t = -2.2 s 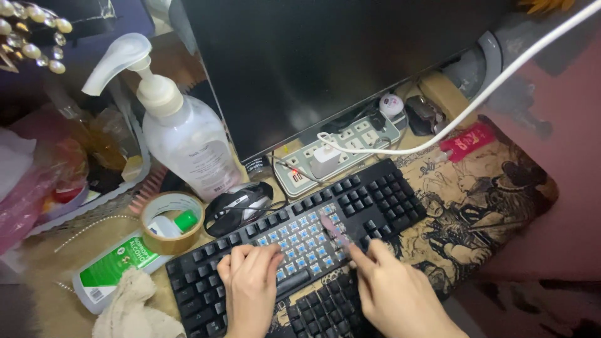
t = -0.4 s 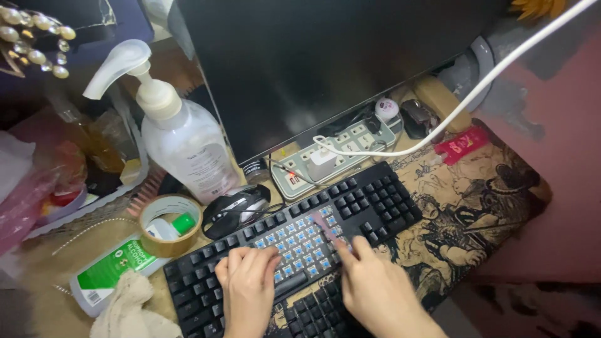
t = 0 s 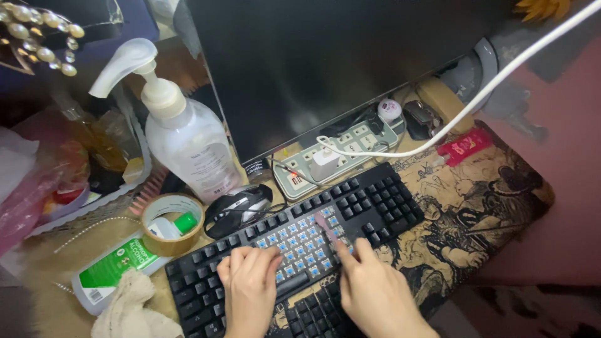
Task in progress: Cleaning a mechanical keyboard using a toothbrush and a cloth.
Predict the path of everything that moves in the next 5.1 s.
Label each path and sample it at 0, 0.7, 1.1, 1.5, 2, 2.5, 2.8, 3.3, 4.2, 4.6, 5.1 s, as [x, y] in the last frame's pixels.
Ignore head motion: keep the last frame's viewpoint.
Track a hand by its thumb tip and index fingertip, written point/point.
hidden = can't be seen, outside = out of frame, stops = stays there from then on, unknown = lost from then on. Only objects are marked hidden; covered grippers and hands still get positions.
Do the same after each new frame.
pink toothbrush: [337, 244] [359, 212] [353, 200] [367, 198] [378, 208] [353, 227] [356, 239] [351, 232] [353, 215] [386, 206] [386, 222]
left hand: [280, 260]/[276, 252] [279, 263]/[276, 254] [281, 262]/[278, 254] [320, 226]/[318, 218] [316, 221]/[315, 217] [318, 219]/[314, 216] [312, 222]/[310, 222] [311, 227]/[309, 224] [304, 232]/[303, 228] [315, 229]/[313, 224] [321, 229]/[322, 226]
right hand: [346, 277]/[338, 239] [400, 234]/[365, 202] [396, 217]/[353, 195] [413, 213]/[371, 193] [398, 224]/[383, 207] [361, 259]/[356, 228] [366, 274]/[356, 242] [360, 263]/[352, 232] [396, 231]/[358, 209] [427, 227]/[389, 199] [427, 243]/[397, 218]

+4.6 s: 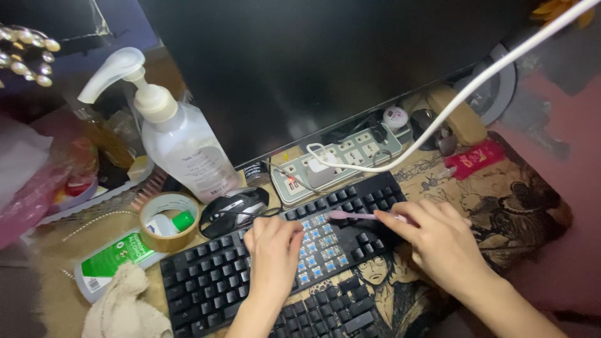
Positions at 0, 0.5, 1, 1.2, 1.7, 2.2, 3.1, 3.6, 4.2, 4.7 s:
pink toothbrush: [373, 217] [372, 234] [365, 232] [365, 234] [371, 236] [370, 241] [371, 240] stops
left hand: [301, 236]/[299, 231] [309, 236]/[311, 234] [297, 227]/[295, 225] [312, 239]/[312, 234] [309, 237]/[314, 230] [319, 241]/[315, 237] [308, 234]/[312, 231] [311, 245]/[313, 242] [305, 250]/[312, 236] [307, 242]/[306, 241]
right hand: [414, 241]/[375, 210] [414, 258]/[383, 230] [403, 261]/[374, 226] [396, 261]/[372, 229] [400, 263]/[377, 232] [398, 268]/[377, 236] [399, 267]/[381, 238] [405, 250]/[381, 232] stops

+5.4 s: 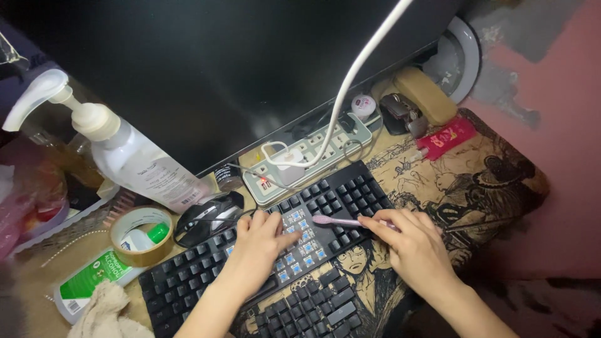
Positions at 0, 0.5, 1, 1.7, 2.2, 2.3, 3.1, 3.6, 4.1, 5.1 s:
pink toothbrush: [355, 223] [350, 227] [338, 225] [343, 220] [341, 220] [353, 218] [335, 243] [323, 259] [332, 266] [333, 259]
left hand: [277, 246]/[298, 233] [271, 251]/[301, 236] [264, 255]/[291, 236] [277, 242]/[279, 229] [287, 240]/[285, 231] [287, 239]/[285, 230] [303, 235]/[303, 224] [295, 238]/[296, 228] [298, 240]/[297, 231] [297, 229]/[303, 220]
right hand: [391, 236]/[364, 218] [383, 235]/[359, 220] [372, 232]/[343, 217] [388, 234]/[348, 213] [381, 225]/[347, 213] [391, 229]/[356, 211] [337, 275]/[343, 251] [318, 295]/[334, 266] [332, 303]/[338, 264] [344, 287]/[335, 258]

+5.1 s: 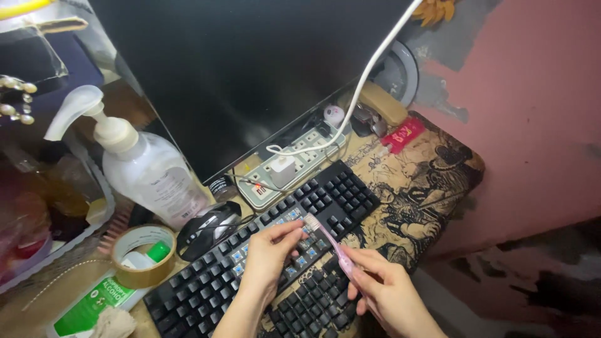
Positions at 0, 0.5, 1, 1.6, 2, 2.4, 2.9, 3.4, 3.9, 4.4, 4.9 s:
pink toothbrush: [338, 252] [332, 253] [295, 262] outside outside outside outside outside outside [149, 313] [296, 240]
left hand: [299, 232]/[302, 224] [300, 227]/[304, 225] [230, 243]/[231, 244] outside outside outside outside outside outside outside [246, 291]/[244, 286]
right hand: [353, 273]/[338, 251] [345, 275]/[333, 253] [310, 265]/[288, 253] outside outside outside outside outside outside outside/[146, 322] [327, 253]/[301, 231]

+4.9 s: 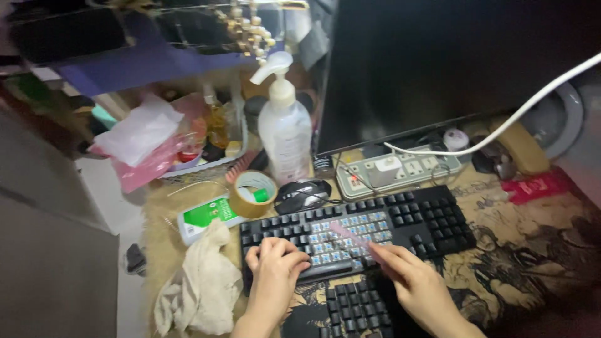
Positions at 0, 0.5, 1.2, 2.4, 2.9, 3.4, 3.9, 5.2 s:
pink toothbrush: [365, 245] [361, 252] [393, 244] [393, 252] [368, 248] [367, 225] [349, 232] [363, 248]
left hand: [307, 266]/[307, 261] [311, 240]/[311, 235] [305, 239]/[306, 228] [306, 239]/[307, 227] [307, 240]/[308, 227] [306, 240]/[307, 227] [307, 240]/[307, 227] [327, 285]/[322, 266]
right hand: [390, 271]/[373, 240] [402, 266]/[364, 242] [434, 246]/[390, 236] [430, 262]/[393, 243] [404, 249]/[368, 234] [395, 232]/[366, 219] [369, 237]/[343, 229] [368, 274]/[364, 242]

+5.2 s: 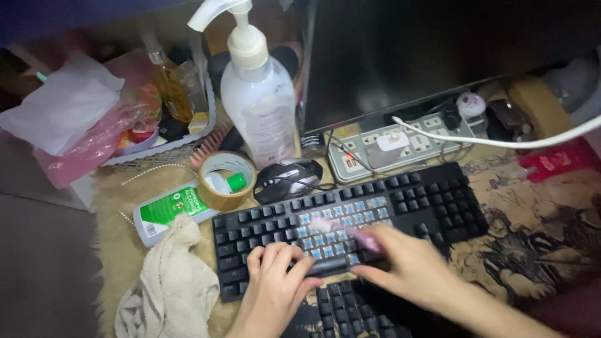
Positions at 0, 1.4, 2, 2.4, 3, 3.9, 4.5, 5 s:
pink toothbrush: [357, 236] [326, 264] [329, 266] [316, 274] [318, 284] [311, 293] [304, 291] [294, 327]
black spacebar keycap: [314, 269] [297, 273] [294, 273] [296, 271] [299, 274] [285, 274] [286, 276] [279, 299]
left hand: [316, 281]/[310, 261] [310, 280]/[305, 265] [290, 289]/[285, 262] [291, 290]/[295, 265] [296, 288]/[297, 266] [281, 291]/[272, 272] [281, 291]/[275, 273] [275, 310]/[271, 283]
right hand: [363, 266]/[359, 228] [332, 279]/[329, 262] [330, 275]/[330, 260] [323, 281]/[317, 265] [328, 282]/[317, 264] [319, 283]/[308, 261] [311, 288]/[305, 271] [307, 310]/[297, 290]

